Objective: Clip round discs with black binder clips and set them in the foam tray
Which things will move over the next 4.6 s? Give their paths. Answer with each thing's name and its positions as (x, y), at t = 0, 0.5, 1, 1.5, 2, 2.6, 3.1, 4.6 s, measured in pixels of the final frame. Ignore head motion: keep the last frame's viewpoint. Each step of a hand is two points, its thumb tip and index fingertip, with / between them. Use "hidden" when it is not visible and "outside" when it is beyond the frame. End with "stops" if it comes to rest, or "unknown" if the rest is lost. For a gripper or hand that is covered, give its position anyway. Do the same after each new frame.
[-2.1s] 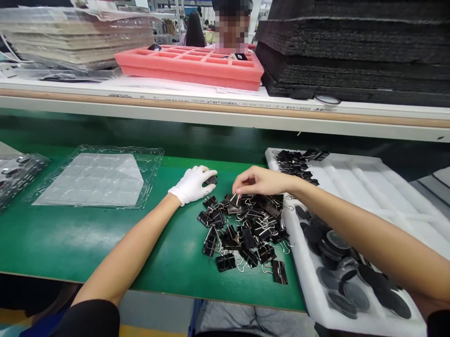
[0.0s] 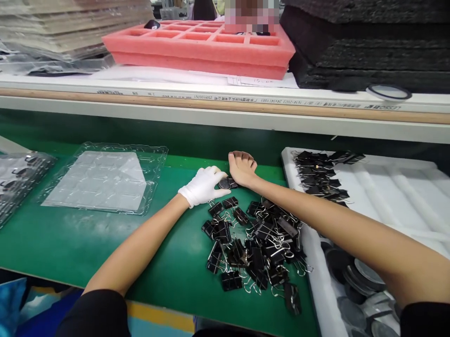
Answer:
black binder clip: (233, 183) (226, 182) (213, 185) (214, 182) (218, 184) (222, 183) (225, 184) (221, 185)
left hand: (229, 190)/(224, 180) (227, 192)/(228, 170) (223, 190)/(220, 167) (225, 191)/(219, 176) (228, 193)/(225, 178) (232, 194)/(228, 178) (235, 195)/(231, 180) (219, 180)/(218, 179)
right hand: (230, 154)/(231, 154) (227, 175)/(241, 183) (239, 188)/(247, 191) (232, 151)/(238, 156) (231, 157)/(230, 158) (235, 157)/(232, 156) (235, 158)/(233, 157) (231, 185)/(228, 180)

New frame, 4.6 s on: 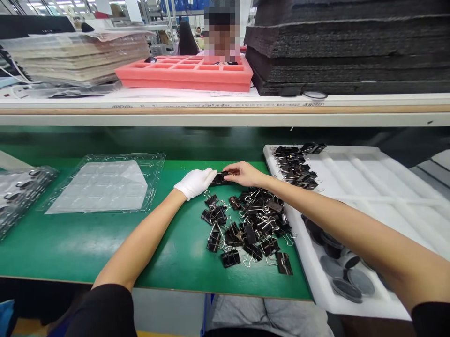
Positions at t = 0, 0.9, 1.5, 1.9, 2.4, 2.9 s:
dark round disc: (219, 178) (246, 161) (328, 151) (331, 151) (329, 150) hidden
black binder clip: (214, 180) (239, 163) (322, 152) (325, 151) (323, 150) hidden
black binder clip: (224, 176) (253, 160) hidden hidden hidden hidden
left hand: (213, 175)/(212, 177) (206, 166)/(210, 164) stops
right hand: (223, 178)/(221, 175) (253, 160)/(248, 157) (326, 152)/(323, 147) (330, 152)/(325, 146) (327, 154)/(324, 146) (320, 140)/(305, 139)

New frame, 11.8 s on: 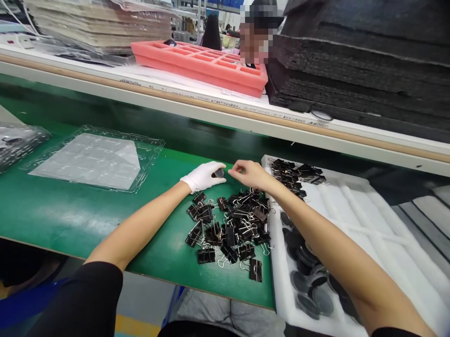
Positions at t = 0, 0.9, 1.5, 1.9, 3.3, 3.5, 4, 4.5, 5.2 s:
dark round disc: (219, 172) (217, 173) (216, 174) (218, 176) (221, 176) (219, 175) (214, 178) (219, 177) (226, 179)
black binder clip: hidden (232, 190) (229, 177) (229, 179) (230, 177) (223, 173) (218, 175) (213, 176) (221, 182)
left hand: (224, 180)/(226, 168) (218, 179)/(223, 167) (217, 180)/(223, 164) (221, 181)/(222, 164) (227, 184)/(226, 171) (225, 183)/(224, 163) (220, 191)/(217, 165) (218, 184)/(212, 175) (225, 185)/(217, 176)
right hand: (229, 174)/(231, 176) (239, 184)/(236, 188) (230, 159)/(228, 153) (222, 151)/(221, 151) (228, 150)/(224, 153) (230, 159)/(229, 160) (240, 174)/(238, 174) (228, 154)/(227, 154) (231, 154)/(227, 156)

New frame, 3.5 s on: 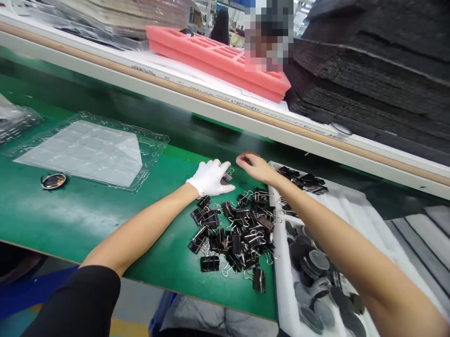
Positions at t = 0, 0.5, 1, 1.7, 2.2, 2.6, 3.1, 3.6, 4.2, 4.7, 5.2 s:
dark round disc: (224, 179) (219, 181) (224, 180) (231, 183) (233, 183) (229, 172) (305, 195) (330, 192) (325, 193) stops
black binder clip: (228, 177) (223, 178) (218, 179) (224, 185) (225, 185) (221, 175) (290, 195) (320, 190) (315, 191) stops
black binder clip: hidden (240, 180) (236, 182) (239, 183) (239, 183) (237, 170) (318, 194) (338, 192) (333, 193) stops
left hand: (231, 188)/(231, 166) (225, 195)/(223, 168) (224, 188)/(217, 178) (230, 189)/(221, 180) (232, 189)/(221, 180) (227, 165)/(215, 180) (230, 165)/(225, 175) stops
right hand: (238, 163)/(236, 163) (246, 179)/(244, 179) (235, 157)/(233, 157) (237, 157)/(232, 159) (236, 156)/(232, 158) (237, 167)/(232, 162) (304, 196)/(300, 187) (332, 194)/(327, 188) (322, 194)/(321, 189) (322, 194)/(319, 189) (325, 196)/(327, 190)

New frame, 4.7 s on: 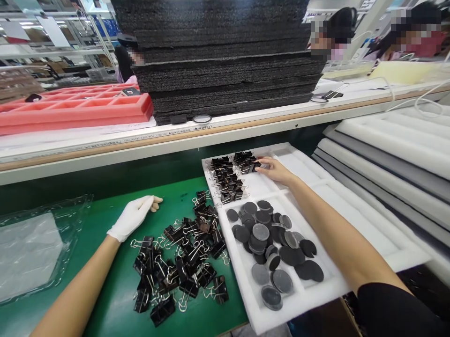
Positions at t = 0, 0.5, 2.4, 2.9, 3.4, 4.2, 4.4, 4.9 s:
shiny gold and black oval part: hidden hidden outside (134, 227) (160, 206) (160, 206) hidden hidden
dark round disc: hidden hidden hidden hidden (263, 218) (167, 204) (163, 206) (163, 205)
left hand: (155, 197)/(161, 202) (155, 198)/(161, 202) (51, 335)/(32, 321) (144, 232)/(136, 210) (165, 212)/(162, 189) (168, 212)/(162, 184) stops

